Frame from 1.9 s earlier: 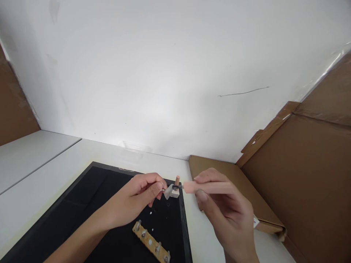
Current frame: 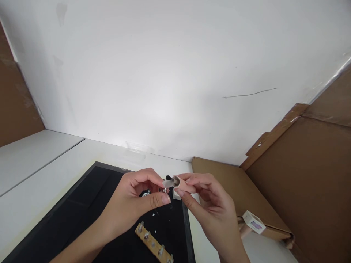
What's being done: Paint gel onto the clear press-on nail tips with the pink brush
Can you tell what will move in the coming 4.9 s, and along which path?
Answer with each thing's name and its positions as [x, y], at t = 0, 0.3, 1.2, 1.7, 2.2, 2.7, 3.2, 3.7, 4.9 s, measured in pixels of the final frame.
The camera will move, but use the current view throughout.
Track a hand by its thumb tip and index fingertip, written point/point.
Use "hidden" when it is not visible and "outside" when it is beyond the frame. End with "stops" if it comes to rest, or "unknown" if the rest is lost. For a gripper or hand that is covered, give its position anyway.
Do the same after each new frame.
pink gel brush: [184, 185] [185, 185] [197, 180] [195, 181] [190, 177] [185, 180] [188, 181] [190, 182] [204, 187]
clear nail tip on metal holder: [168, 183] [167, 183] [162, 177] [166, 174] [165, 170] [166, 171] [171, 176] stops
left hand: [173, 198]/[168, 194] [173, 195]/[167, 192] [163, 177]/[168, 183] [158, 179]/[162, 176] [159, 183]/[167, 184] [161, 185]/[169, 189] [161, 187]/[171, 193] [167, 191]/[177, 198] [166, 193]/[169, 190]
right hand: [181, 187]/[186, 186] [184, 188]/[187, 188] [192, 183]/[193, 174] [192, 182]/[193, 175] [189, 181]/[189, 174] [186, 185]/[184, 179] [189, 187]/[189, 179] [193, 189]/[194, 184] [201, 191]/[204, 184]

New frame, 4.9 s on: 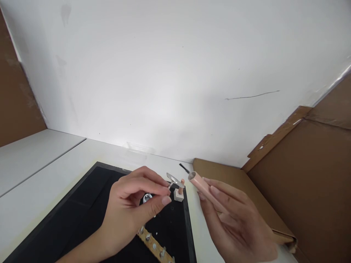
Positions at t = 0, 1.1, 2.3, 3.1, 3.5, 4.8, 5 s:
pink gel brush: [206, 190] [210, 203] [208, 204] [224, 213] [213, 214] [218, 211] [212, 199]
clear nail tip on metal holder: [174, 180] [172, 187] [170, 188] [172, 187] [177, 194] [177, 201] [177, 202]
left hand: [169, 196]/[173, 193] [174, 183]/[173, 182] [169, 183]/[170, 187] [169, 180]/[171, 194] [171, 184]/[175, 196] [171, 189]/[172, 203] [170, 190]/[173, 204]
right hand: [203, 194]/[207, 187] [203, 203]/[201, 200] [201, 198]/[197, 201] [213, 205]/[220, 206] [205, 207]/[208, 212] [209, 203]/[212, 212] [204, 192]/[205, 200]

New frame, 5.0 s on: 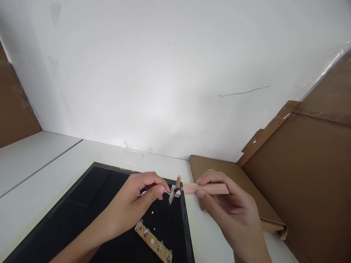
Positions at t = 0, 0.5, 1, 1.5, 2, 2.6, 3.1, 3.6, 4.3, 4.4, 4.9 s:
pink gel brush: [203, 188] [202, 189] [207, 183] [213, 190] [214, 184] [211, 183] [209, 185] [210, 186] [217, 187] [222, 190] [185, 175]
clear nail tip on metal holder: [172, 194] [172, 192] [171, 193] [168, 193] [166, 193] [169, 193] [173, 194] [172, 194] [169, 193] [166, 190] [161, 182]
left hand: [165, 183]/[169, 196] [165, 181]/[168, 194] [164, 183]/[167, 196] [162, 180]/[165, 195] [162, 177]/[163, 195] [164, 179]/[166, 195] [167, 182]/[171, 196] [166, 181]/[170, 195] [163, 179]/[167, 194] [161, 176]/[164, 190] [157, 170]/[159, 184]
right hand: [197, 182]/[197, 189] [195, 185]/[196, 189] [202, 182]/[201, 187] [203, 184]/[205, 185] [205, 180]/[207, 186] [203, 171]/[207, 183] [202, 170]/[210, 193] [204, 171]/[211, 193] [215, 170]/[217, 186] [215, 174]/[212, 184] [177, 172]/[182, 180]

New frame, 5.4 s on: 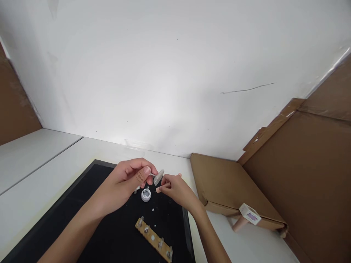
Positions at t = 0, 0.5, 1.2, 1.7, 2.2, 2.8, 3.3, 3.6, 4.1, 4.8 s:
pink gel brush: [167, 183] [166, 185] [164, 183] [162, 184] [171, 180] [188, 173] [193, 195] [201, 188] [200, 189] [208, 198]
clear nail tip on metal holder: [159, 177] [158, 177] [157, 176] [156, 175] [156, 174] [158, 174] [167, 186] [166, 189] [167, 191] [169, 194]
left hand: [154, 165]/[154, 178] [154, 165]/[155, 178] [152, 164]/[154, 178] [152, 163]/[154, 176] [151, 163]/[153, 175] [154, 165]/[157, 175] [162, 176]/[164, 189] [162, 177]/[164, 191] [163, 180]/[165, 193] [163, 184]/[164, 198]
right hand: [161, 187]/[164, 190] [161, 189]/[163, 191] [159, 187]/[159, 189] [158, 187]/[156, 188] [164, 193]/[155, 197] [183, 170]/[182, 173] [185, 192]/[184, 189] [194, 186]/[193, 183] [193, 188]/[191, 190] [195, 192]/[195, 194]

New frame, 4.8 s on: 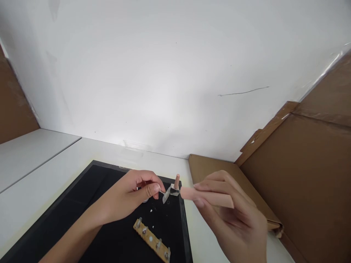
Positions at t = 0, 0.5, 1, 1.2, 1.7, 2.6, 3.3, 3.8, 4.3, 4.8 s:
pink gel brush: [204, 197] [194, 188] [193, 193] [204, 186] [201, 196] [200, 203] [190, 205] [187, 196] [195, 180] [181, 178]
clear nail tip on metal holder: [167, 194] [166, 195] [165, 197] [166, 195] [162, 184] [159, 185] [156, 188] [159, 186] [160, 179] [155, 188]
left hand: [161, 184]/[161, 198] [161, 184]/[162, 197] [162, 185]/[162, 200] [161, 184]/[162, 197] [161, 179]/[163, 186] [160, 178]/[162, 183] [158, 181]/[163, 186] [162, 179]/[163, 182] [162, 182]/[161, 178] [153, 187]/[153, 187]
right hand: [191, 191]/[191, 193] [188, 185]/[186, 187] [186, 189]/[185, 188] [195, 186]/[194, 182] [193, 195]/[189, 192] [190, 197]/[184, 195] [183, 201]/[176, 203] [181, 194]/[175, 192] [190, 178]/[187, 175] [176, 168]/[178, 185]

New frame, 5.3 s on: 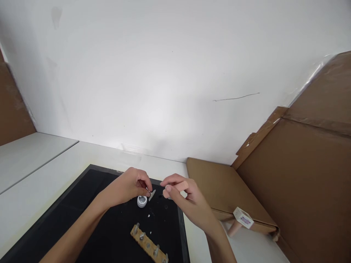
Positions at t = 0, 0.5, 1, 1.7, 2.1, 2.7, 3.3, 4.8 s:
pink gel brush: [175, 188] [167, 190] [168, 193] [175, 182] [174, 188] [175, 185] [180, 186] [234, 206]
clear nail tip on metal holder: [152, 194] [152, 195] [153, 194] [155, 183] [155, 184] [156, 179] [160, 180] [161, 200]
left hand: [150, 192]/[151, 194] [150, 193]/[153, 196] [151, 193]/[153, 196] [156, 188]/[156, 186] [157, 189]/[156, 185] [161, 184]/[156, 182] [161, 183]/[159, 183] [163, 207]/[165, 208]
right hand: [165, 184]/[169, 204] [159, 188]/[159, 199] [162, 188]/[159, 201] [169, 177]/[166, 189] [169, 181]/[165, 193] [169, 182]/[164, 183] [174, 182]/[168, 180] [218, 195]/[218, 210]

